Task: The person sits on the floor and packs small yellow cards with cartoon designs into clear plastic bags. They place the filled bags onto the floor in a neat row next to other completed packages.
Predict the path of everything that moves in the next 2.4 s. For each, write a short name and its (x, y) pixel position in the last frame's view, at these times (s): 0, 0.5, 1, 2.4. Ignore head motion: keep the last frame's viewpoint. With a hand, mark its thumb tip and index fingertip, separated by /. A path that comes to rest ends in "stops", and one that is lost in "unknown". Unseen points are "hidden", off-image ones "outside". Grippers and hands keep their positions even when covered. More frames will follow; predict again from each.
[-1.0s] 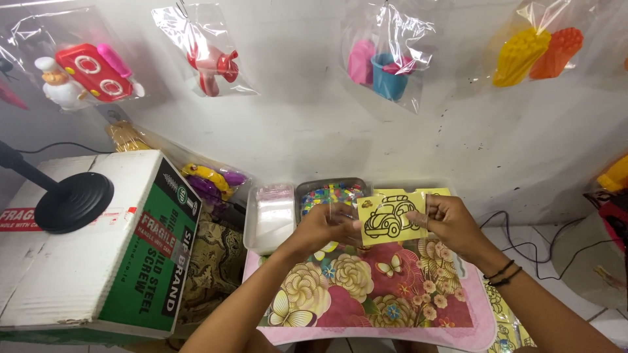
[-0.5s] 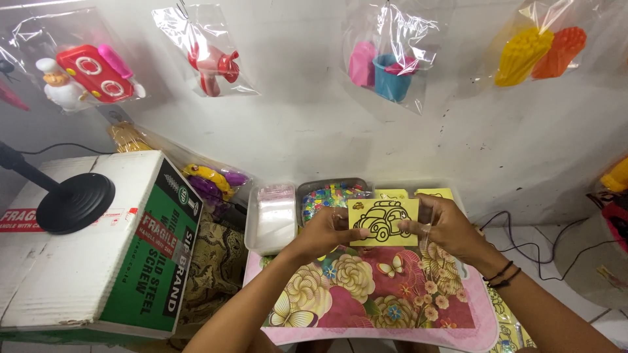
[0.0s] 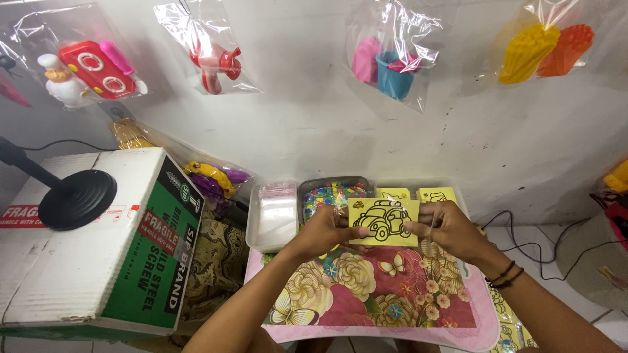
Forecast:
yellow card with cartoon car: (384, 222) (379, 225) (377, 227) (353, 212)
clear plastic bag: (389, 222) (389, 225) (388, 227) (362, 211)
left hand: (365, 233)/(368, 223) (363, 238)/(365, 230) (363, 238)/(366, 231) (348, 219)/(352, 214)
right hand: (408, 228)/(405, 232) (400, 236)/(408, 235) (404, 233)/(410, 235) (381, 244)/(375, 239)

